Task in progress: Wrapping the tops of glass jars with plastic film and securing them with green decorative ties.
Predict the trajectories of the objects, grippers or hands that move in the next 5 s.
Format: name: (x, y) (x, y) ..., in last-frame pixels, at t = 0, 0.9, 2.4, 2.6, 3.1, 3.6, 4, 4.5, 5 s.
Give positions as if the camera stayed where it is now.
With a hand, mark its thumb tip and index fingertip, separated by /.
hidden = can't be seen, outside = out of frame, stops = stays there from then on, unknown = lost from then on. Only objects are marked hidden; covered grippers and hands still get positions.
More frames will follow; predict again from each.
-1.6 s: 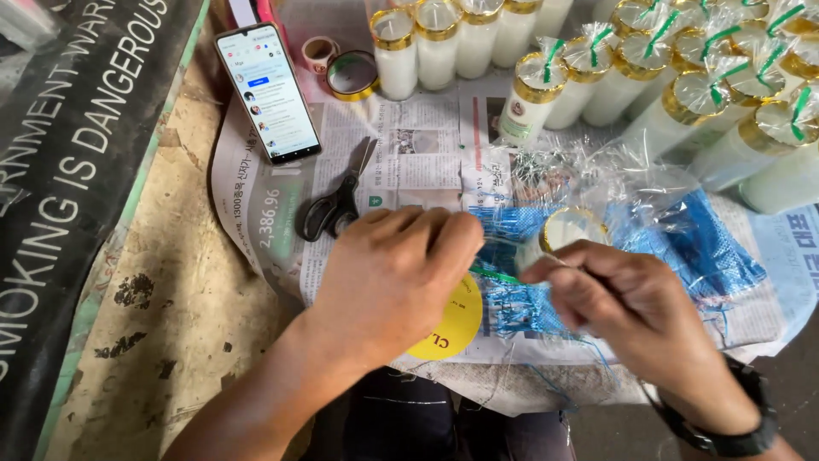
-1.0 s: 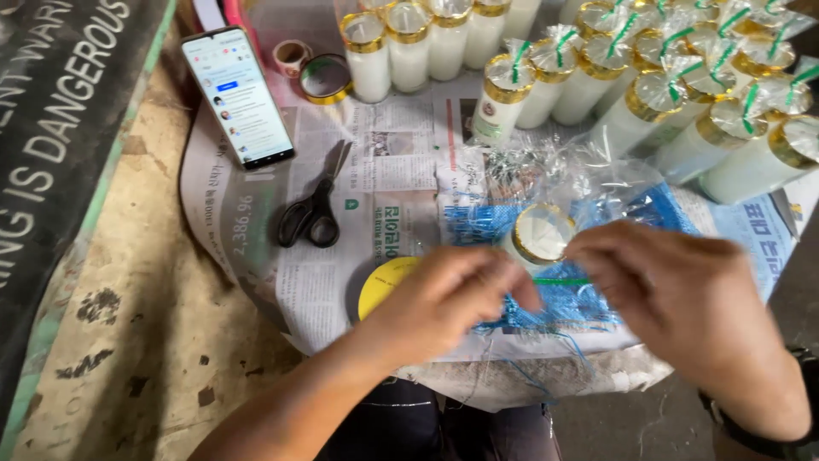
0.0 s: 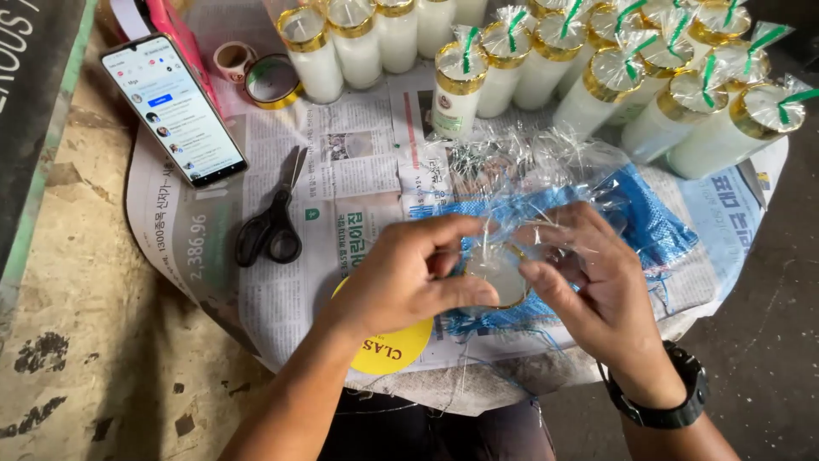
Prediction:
white glass candle jar with gold rim in clear film: (493, 275) (496, 285) (488, 288) (494, 269) (526, 283) (585, 221) (564, 254) (568, 178) hidden
left hand: (491, 295)/(487, 254) (512, 261)/(486, 261) (476, 276)/(476, 289) (441, 252)/(456, 265) (524, 193)/(526, 180) (528, 192)/(501, 204) (571, 206)/(526, 205) (502, 277)/(513, 300) (520, 196)/(527, 236)
right hand: (526, 270)/(515, 240) (528, 291)/(523, 253) (520, 286)/(518, 291) (534, 263)/(507, 253) (577, 316)/(514, 256) (592, 247)/(545, 223) (567, 248)/(556, 254) (611, 177)/(623, 164) unknown

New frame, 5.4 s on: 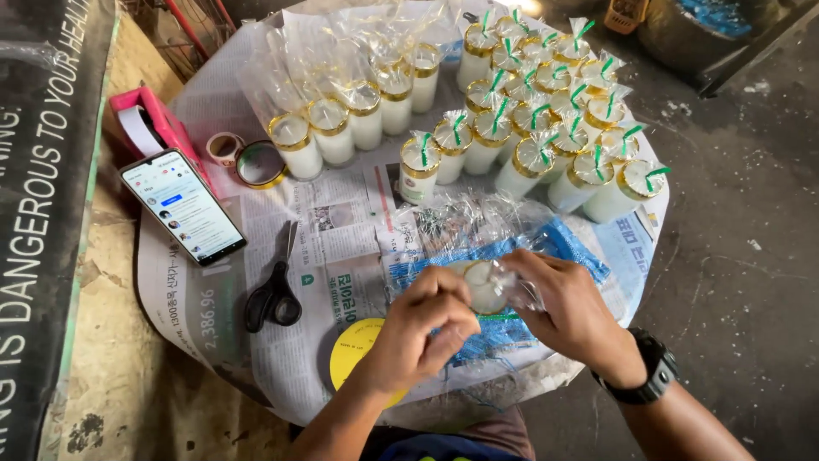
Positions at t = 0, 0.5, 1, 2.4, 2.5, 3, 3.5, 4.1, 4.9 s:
white glass candle jar with gold rim in clear film: (482, 289) (489, 288) (485, 296) (500, 305) (505, 307) (496, 302) (513, 299) (506, 292) (492, 308)
left hand: (472, 321)/(471, 325) (510, 306)/(504, 305) (493, 331)/(481, 320) (494, 340)/(476, 357) (507, 335)/(489, 352) (463, 312)/(459, 298) (480, 322)/(474, 316) (519, 324)/(515, 320) (498, 303)/(494, 296)
right hand: (516, 291)/(499, 274) (507, 271)/(487, 273) (510, 285)/(495, 283) (508, 325)/(496, 311) (510, 322)/(501, 309) (499, 312)/(498, 302) (511, 316)/(511, 314) (504, 300)/(505, 299) (511, 303)/(508, 300)

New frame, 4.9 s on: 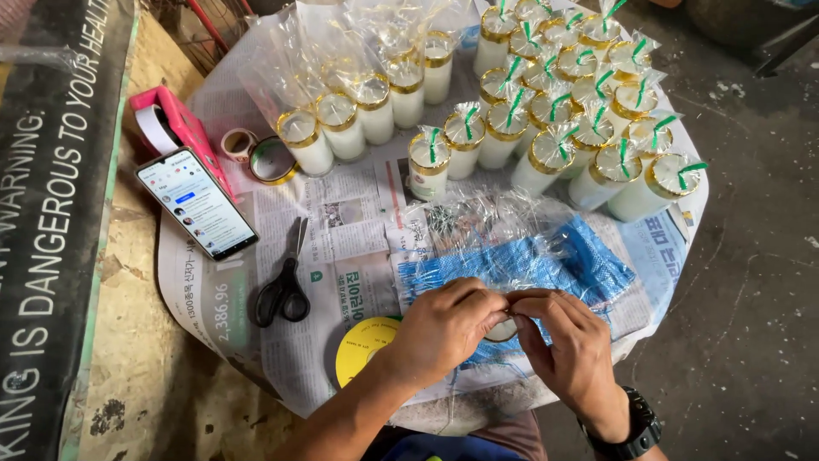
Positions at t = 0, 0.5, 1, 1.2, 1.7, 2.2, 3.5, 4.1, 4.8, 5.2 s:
white glass candle jar with gold rim in clear film: (496, 320) (487, 318) (484, 318) (477, 309) (477, 309) (484, 315) (492, 332) (495, 329) (486, 323) (468, 332)
left hand: (504, 315)/(499, 307) (492, 309)/(490, 321) (492, 316)/(481, 309) (483, 289)/(462, 289) (450, 259)/(435, 250) (481, 288)/(476, 294) (502, 315)/(497, 314) (499, 314)/(493, 323) (477, 306)/(466, 310) (438, 280)/(418, 279)
right hand: (516, 316)/(514, 312) (513, 324)/(513, 308) (526, 339)/(523, 336) (517, 364)/(515, 372) (524, 360)/(517, 350) (508, 362)/(485, 339) (512, 313)/(516, 322) (522, 317)/(518, 312) (527, 349)/(527, 351) (523, 375)/(520, 376)

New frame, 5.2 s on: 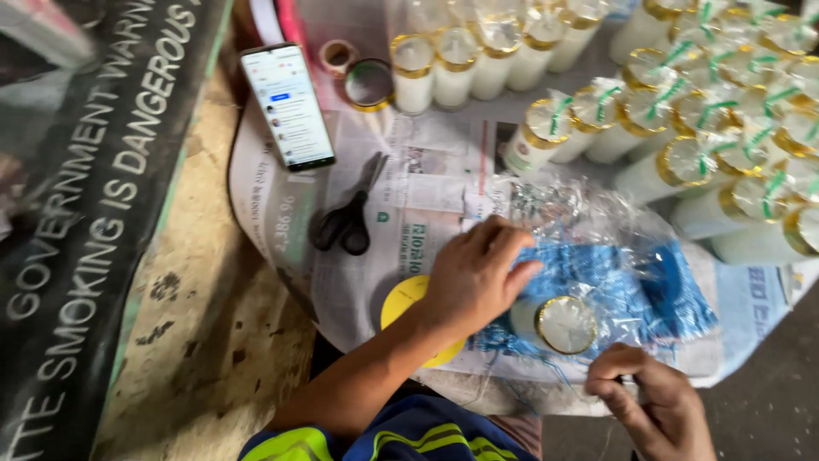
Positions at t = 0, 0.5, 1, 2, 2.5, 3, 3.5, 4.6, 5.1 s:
white glass candle jar with gold rim in clear film: (555, 323) (555, 323) (545, 320) (557, 317) (557, 317) (606, 324) (579, 292) (589, 298) (576, 295)
black-handled scissors: (351, 211) (355, 206) (424, 267) (494, 276) (394, 207) (389, 215) stops
green ribbon: hidden (486, 294) (486, 294) (486, 294) (486, 294) (529, 316) (509, 306) (610, 261) (591, 272)
left hand: (535, 258)/(516, 251) (344, 227)/(340, 201) (407, 300)/(439, 251) (471, 282)/(476, 259) (387, 238)/(384, 231) (516, 299)/(513, 302) (503, 296)/(498, 294) (595, 259)/(587, 257) (580, 268)/(571, 269)
right hand: (599, 383)/(591, 382) (566, 321)/(572, 312) (572, 315)/(584, 311) (745, 369)/(740, 368) (568, 367)/(566, 356) (597, 349)/(679, 301) (559, 315)/(637, 268) (646, 258)/(641, 258) (629, 308)/(628, 299)

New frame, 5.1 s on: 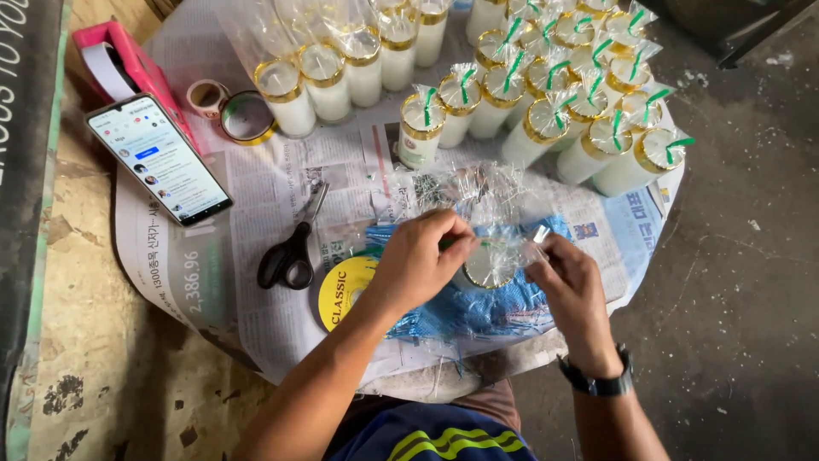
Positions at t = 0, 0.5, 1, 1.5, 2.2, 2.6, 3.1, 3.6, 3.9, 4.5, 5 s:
black-handled scissors: (296, 242) (296, 242) (296, 242) (296, 242) (296, 242) (296, 242) (296, 242) (296, 242) (296, 242) (297, 262) (434, 340)
green ribbon: (484, 241) (494, 286) (480, 251) (493, 259) (490, 263) (475, 273) (489, 277) (497, 281) (497, 272) (497, 272) (504, 266)
left hand: (474, 240)/(468, 244) (499, 278)/(491, 282) (486, 255)/(481, 253) (487, 258)/(480, 261) (468, 269)/(459, 272) (464, 291)/(451, 282) (478, 296)/(463, 305) (505, 321)/(484, 328) (342, 266)/(342, 247) (303, 289)/(307, 262) (429, 397)/(447, 345)
right hand: (530, 262)/(529, 255) (506, 283)/(503, 283) (497, 260)/(492, 256) (509, 255)/(504, 253) (513, 267)/(512, 265) (539, 276)/(542, 273) (513, 253)/(500, 279) (506, 251)/(507, 286) (486, 284)/(501, 245) (495, 287)/(525, 264) (514, 272)/(517, 266)

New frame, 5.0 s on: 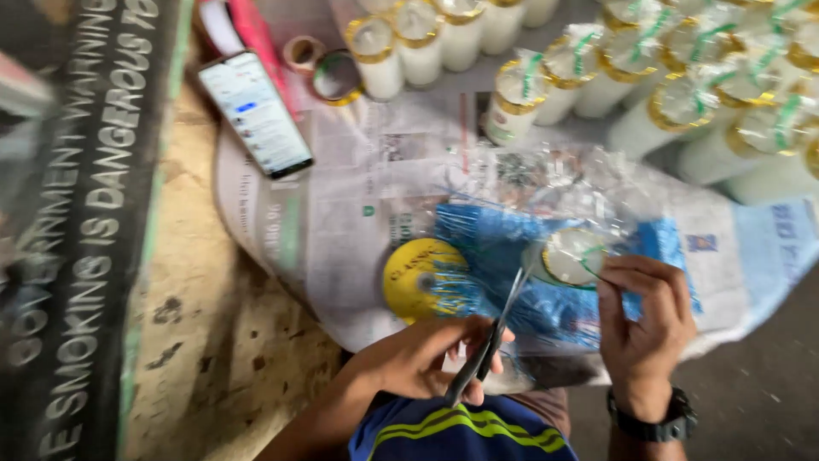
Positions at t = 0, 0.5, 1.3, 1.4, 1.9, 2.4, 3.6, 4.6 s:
white glass candle jar with gold rim in clear film: (564, 257) (564, 257) (564, 257) (564, 257) (555, 257) (556, 262) (556, 262) outside
black-handled scissors: (494, 333) (542, 332) (541, 342) (540, 331) (550, 318) (454, 263) (376, 187) (366, 183)
green ribbon: (591, 269) (602, 261) (599, 269) (591, 269) (586, 272) (513, 277) stops
left hand: (480, 390)/(507, 341) (527, 387)/(549, 344) (516, 393)/(533, 361) (517, 383)/(533, 357) (536, 374)/(554, 334) (420, 297)/(450, 237) (388, 220)/(367, 179) (381, 211)/(352, 174)
right hand: (602, 277)/(607, 272) (619, 279)/(621, 276) (628, 272)/(618, 272) (620, 276)/(612, 278) (617, 274)/(611, 269) (576, 235)/(593, 238) (572, 300)/(590, 204) outside

